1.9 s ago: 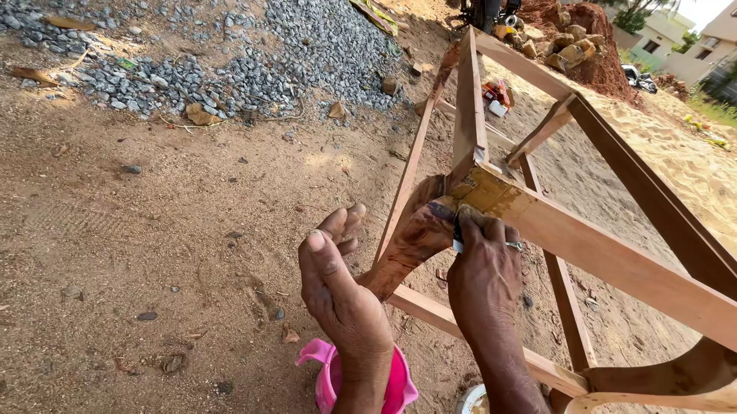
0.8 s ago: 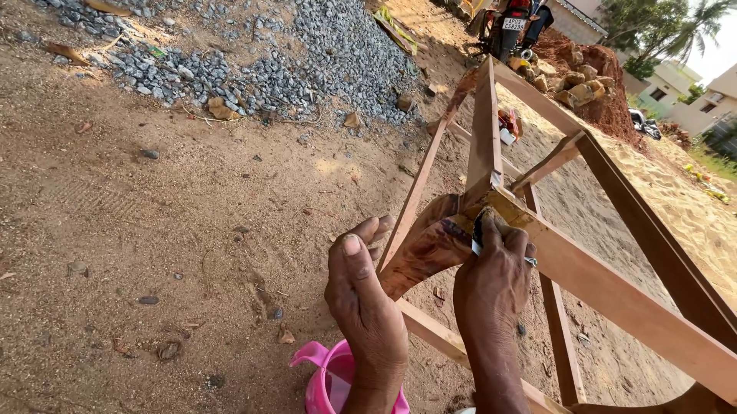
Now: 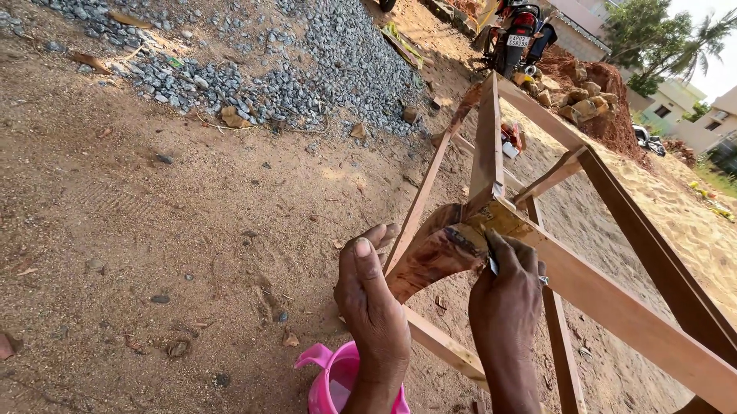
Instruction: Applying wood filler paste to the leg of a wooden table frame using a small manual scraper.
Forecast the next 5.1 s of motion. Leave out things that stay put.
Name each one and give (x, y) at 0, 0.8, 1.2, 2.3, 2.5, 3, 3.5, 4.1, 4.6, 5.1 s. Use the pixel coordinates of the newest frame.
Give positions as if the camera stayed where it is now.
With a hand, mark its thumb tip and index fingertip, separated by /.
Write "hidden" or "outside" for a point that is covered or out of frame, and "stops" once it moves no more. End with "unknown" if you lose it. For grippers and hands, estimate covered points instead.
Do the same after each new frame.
small blue metal scraper: (491, 253) (490, 251) (467, 242) (465, 257) (458, 265) (505, 240) (461, 247) (470, 243) (515, 277) (505, 261)
left hand: (358, 248)/(380, 230) (356, 248)/(378, 229) (359, 248)/(381, 227) (363, 249)/(387, 229) (364, 253)/(386, 233) (365, 252)/(388, 234) (362, 252)/(385, 231) (364, 253)/(386, 234) (370, 257)/(392, 236) (433, 267)/(447, 252)
right hand: (489, 263)/(483, 236) (487, 268)/(475, 244) (472, 243)/(476, 224) (485, 270)/(478, 244) (474, 293)/(462, 262) (506, 245)/(502, 223) (474, 258)/(472, 232) (485, 257)/(475, 237) (509, 294)/(507, 300) (500, 268)/(505, 251)

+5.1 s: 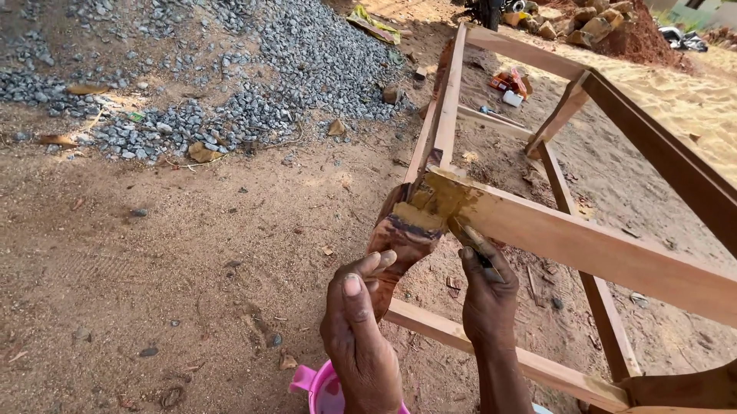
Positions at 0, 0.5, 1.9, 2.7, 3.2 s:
left hand: (345, 281)/(374, 258) (364, 278)/(384, 257) (275, 291)/(311, 260) (274, 293)/(312, 262) (270, 288)/(309, 255)
right hand: (468, 253)/(470, 234) (471, 272)/(465, 256) (422, 180)/(442, 181) (399, 181)/(419, 183) (390, 189)/(409, 188)

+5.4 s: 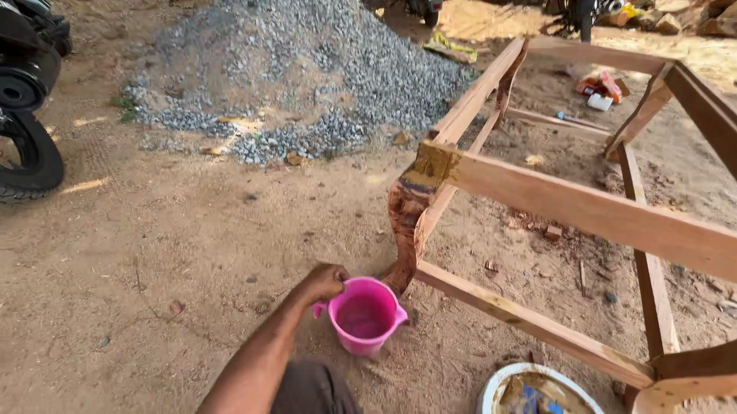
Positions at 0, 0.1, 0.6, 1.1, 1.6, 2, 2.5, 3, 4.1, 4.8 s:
small blue metal scraper: hidden (544, 409) (546, 410) outside (566, 375) (533, 372) (499, 371) (478, 331) (540, 296) (547, 297)
pink plastic mug: (365, 315) (354, 307) (285, 286) (297, 281) stops
left hand: (340, 291)/(347, 281) (326, 284)/(333, 274) (256, 285)/(256, 280) (254, 274)/(253, 269) (223, 249)/(223, 241) (329, 183)/(330, 174) (347, 191)/(346, 186) (355, 199)/(353, 195) (356, 210)/(359, 200) (362, 205)/(360, 202)

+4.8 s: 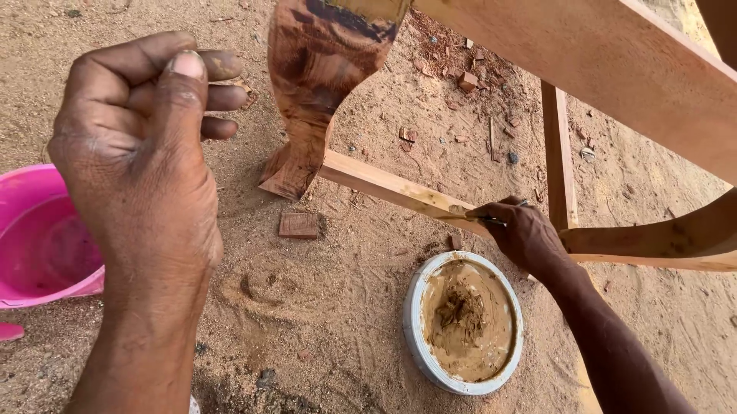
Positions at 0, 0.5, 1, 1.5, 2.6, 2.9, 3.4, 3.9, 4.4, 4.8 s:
small blue metal scraper: (474, 217) (460, 206) (487, 216) (405, 206) (336, 173) (329, 175) (339, 165) (365, 166) (366, 208) (349, 180)
left hand: (189, 58)/(182, 45) (171, 54)/(170, 50) (140, 55)/(137, 47) (124, 50)/(113, 29) (111, 62)/(105, 36) (125, 69)/(120, 48) (58, 56)/(55, 40) outside outside outside
right hand: (485, 218)/(476, 213) (457, 206)/(460, 219) (495, 220)/(497, 217) (404, 216)/(404, 216) (361, 185)/(341, 175) (352, 184)/(328, 172) (368, 172)/(338, 158) (394, 164)/(372, 161) (373, 226)/(369, 224) (375, 182)/(353, 183)

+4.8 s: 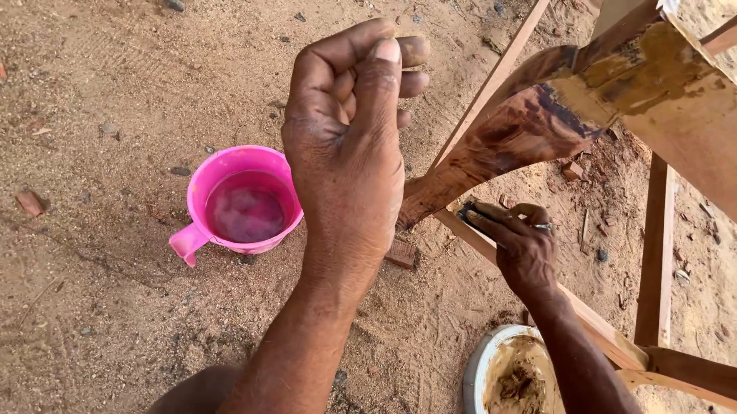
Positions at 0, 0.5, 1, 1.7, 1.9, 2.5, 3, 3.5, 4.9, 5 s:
small blue metal scraper: (469, 214) (458, 218) (469, 213) (440, 262) (449, 264) (467, 263) (471, 247) (458, 225) (440, 238) (449, 239)
left hand: (386, 61)/(389, 53) (389, 66)/(395, 56) (393, 63)/(395, 55) (393, 44)/(395, 25) (390, 33)/(394, 13) (364, 12)/outside (360, 8)/outside (358, 0)/outside (324, 1)/outside outside
right hand: (493, 222)/(471, 218) (484, 218)/(456, 218) (492, 203)/(464, 217) (448, 274)/(444, 264) (458, 270)/(457, 253) (484, 273)/(474, 254) (468, 252)/(481, 238) (457, 223)/(461, 231) (441, 247)/(445, 248) (441, 238)/(444, 237)

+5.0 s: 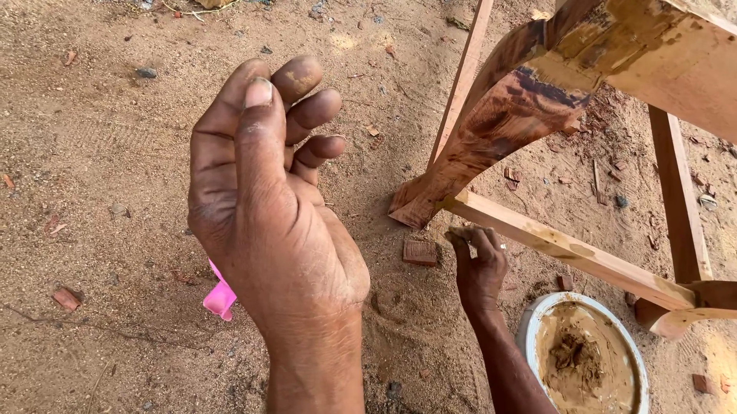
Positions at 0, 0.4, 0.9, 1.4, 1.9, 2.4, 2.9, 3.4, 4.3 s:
small blue metal scraper: (458, 235) (450, 206) (459, 211) (473, 281) (454, 253) (419, 235) (415, 212) (419, 210) (419, 217)
left hand: (255, 99)/(258, 78) (248, 95)/(252, 74) (255, 102)/(259, 80) (288, 111)/(288, 92) (285, 106)/(287, 82) (282, 97)/(285, 76) (292, 86)/(294, 69) (298, 83)/(300, 67) (297, 82)/(299, 67)
right hand: (450, 235)/(454, 233) (450, 204)/(465, 217) (462, 215)/(473, 225) (480, 280)/(491, 282) (445, 264)/(450, 253) (425, 235)/(418, 230) (426, 207)/(420, 203) (425, 203)/(433, 198) (428, 215)/(421, 214)

